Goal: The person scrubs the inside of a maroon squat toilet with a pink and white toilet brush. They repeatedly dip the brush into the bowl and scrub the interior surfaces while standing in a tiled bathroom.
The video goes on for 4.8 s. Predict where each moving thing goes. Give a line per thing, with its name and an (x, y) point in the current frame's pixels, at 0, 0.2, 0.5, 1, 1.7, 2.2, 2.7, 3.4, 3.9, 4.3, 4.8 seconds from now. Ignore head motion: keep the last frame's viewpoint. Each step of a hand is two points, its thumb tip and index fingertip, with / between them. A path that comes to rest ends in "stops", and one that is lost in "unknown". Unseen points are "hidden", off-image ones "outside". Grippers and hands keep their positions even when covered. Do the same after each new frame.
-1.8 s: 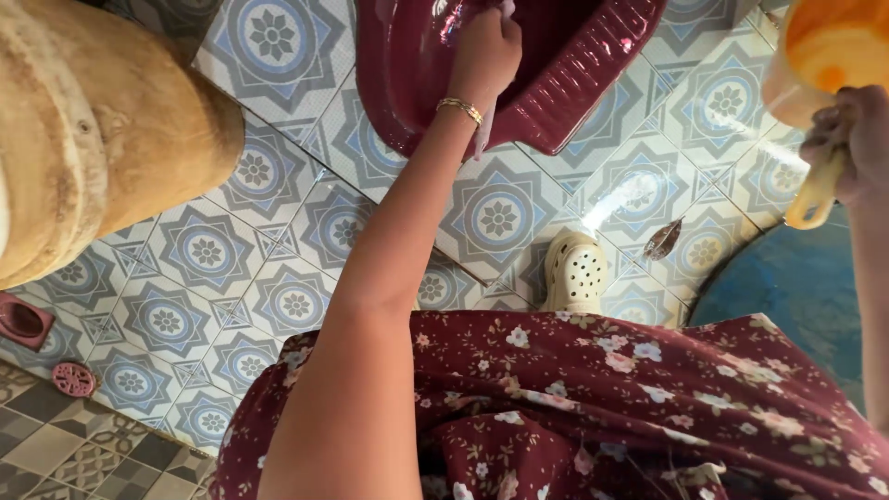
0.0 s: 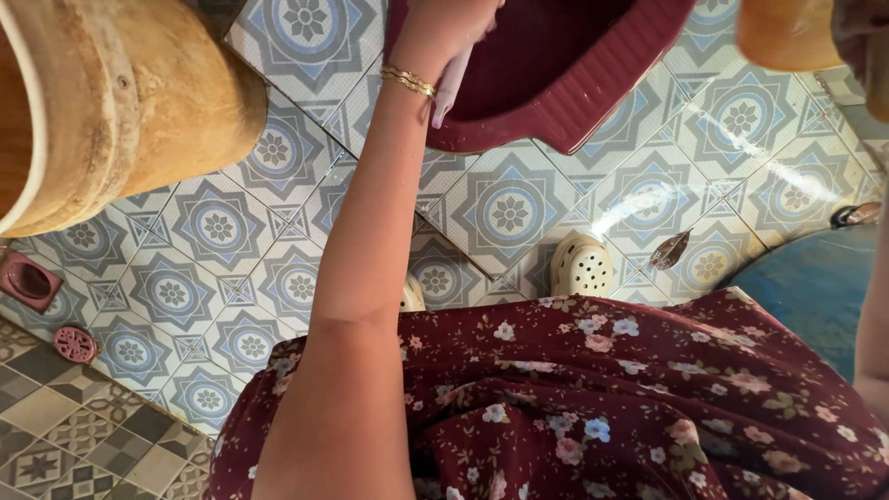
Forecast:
pink and white toilet brush: (456, 67) (439, 66) (429, 66) (433, 83) (508, 92) (491, 90) (546, 24) outside outside (520, 15) outside
orange plastic water dipper: hidden hidden hidden (779, 73) (670, 54) (769, 129) (710, 93) stops
left hand: outside/(481, 23) outside/(465, 3) outside/(458, 4) (479, 5)/(465, 46) (525, 71)/(528, 65) (532, 8)/(533, 38) (563, 39)/(569, 47) (371, 69)/(359, 35) (367, 75)/(359, 39) stops

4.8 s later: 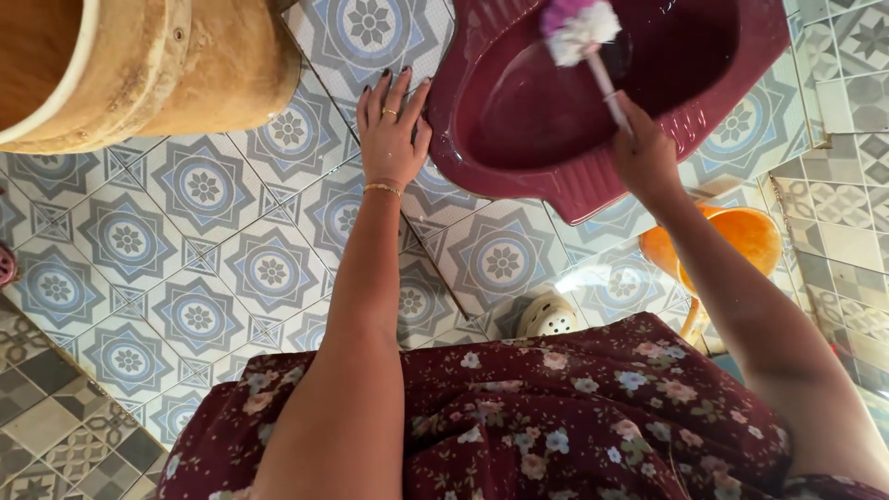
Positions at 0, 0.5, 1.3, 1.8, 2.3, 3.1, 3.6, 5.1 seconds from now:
pink and white toilet brush: (608, 92) outside (577, 144) (565, 124) (617, 120) (608, 124) (648, 108) (614, 74)
right hand: (626, 131)/(621, 99) (710, 21)/outside (630, 158)/(616, 142) (623, 128)/(609, 128) (661, 116)/(650, 118) (644, 124)/(639, 124) (673, 118)/(675, 112) (629, 101)/(631, 97)

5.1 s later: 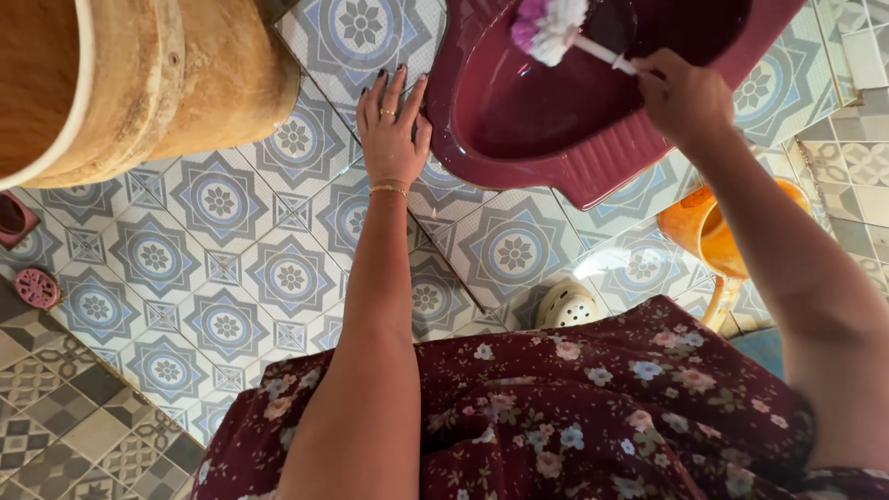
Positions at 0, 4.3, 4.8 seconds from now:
pink and white toilet brush: (614, 60) hidden outside
right hand: (631, 85)/(633, 81) outside outside

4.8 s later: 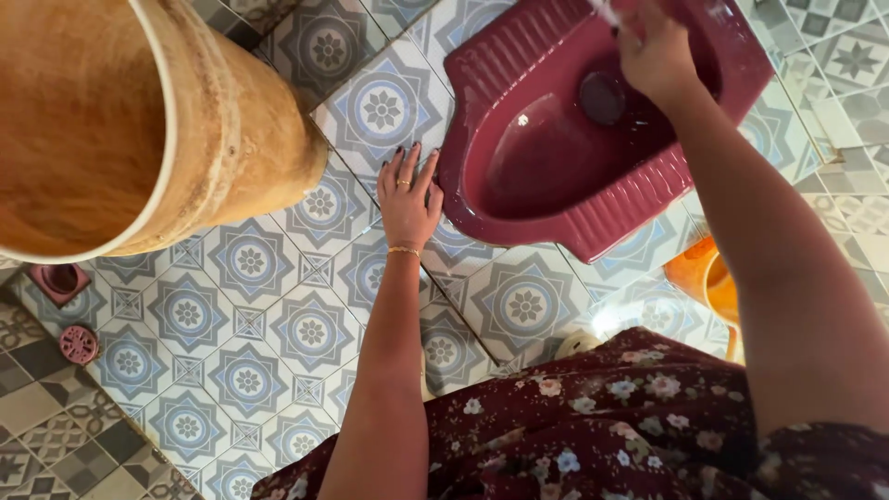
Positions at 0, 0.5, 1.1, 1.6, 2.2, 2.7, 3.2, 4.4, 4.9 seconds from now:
pink and white toilet brush: (608, 14) (641, 23) (682, 34) (690, 47) (692, 52) (605, 148) (644, 112) (574, 170) (568, 170)
right hand: (637, 32)/(639, 19) (680, 26)/(674, 23) (690, 47)/(693, 30) (694, 54)/(697, 47) (699, 60)/(700, 50) (633, 171)/(635, 157) (663, 141)/(660, 128) (596, 200)/(596, 176) (597, 195)/(591, 178)

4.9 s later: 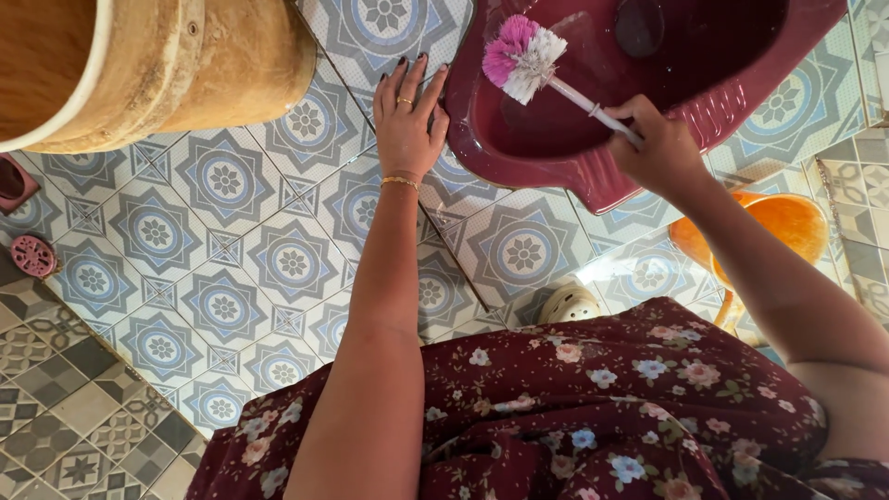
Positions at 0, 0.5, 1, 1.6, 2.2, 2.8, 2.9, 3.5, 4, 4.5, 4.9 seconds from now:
pink and white toilet brush: (590, 107) (597, 116) (592, 105) (595, 106) (594, 91) (677, 29) (698, 17) (754, 45) (793, 65) (702, 145) (641, 169)
right hand: (619, 137)/(615, 117) (622, 135)/(618, 120) (615, 128)/(611, 113) (618, 128)/(616, 112) (627, 100)/(621, 95) (704, 50)/(703, 36) (733, 50)/(726, 34) (788, 31)/(794, 53) (820, 101)/(828, 99) (717, 168)/(719, 168) (657, 195)/(657, 187)

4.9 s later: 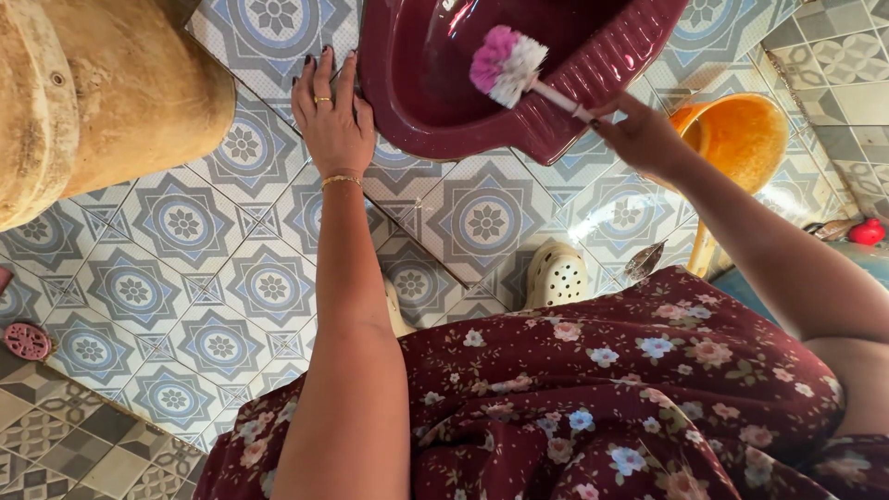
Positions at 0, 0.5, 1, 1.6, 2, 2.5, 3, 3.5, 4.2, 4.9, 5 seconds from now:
pink and white toilet brush: (574, 108) (657, 40) (582, 106) (471, 46) outside (515, 15) (479, 97) (463, 66) (477, 69) (482, 23) (473, 54)
left hand: (355, 96)/(353, 57) (356, 97)/(354, 57) (353, 94)/(352, 54) (359, 30)/outside (316, 14)/outside (316, 17)/outside (308, 15)/outside (303, 9)/outside stops
right hand: (595, 129)/(595, 122) (669, 69)/(678, 62) (606, 123)/(605, 117) (499, 72)/(489, 54) (528, 29)/(522, 25) (616, 32)/outside (616, 83)/(591, 140) (581, 65)/(554, 107) (589, 79)/(556, 100) (559, 53)/(539, 79) (568, 51)/(553, 94)

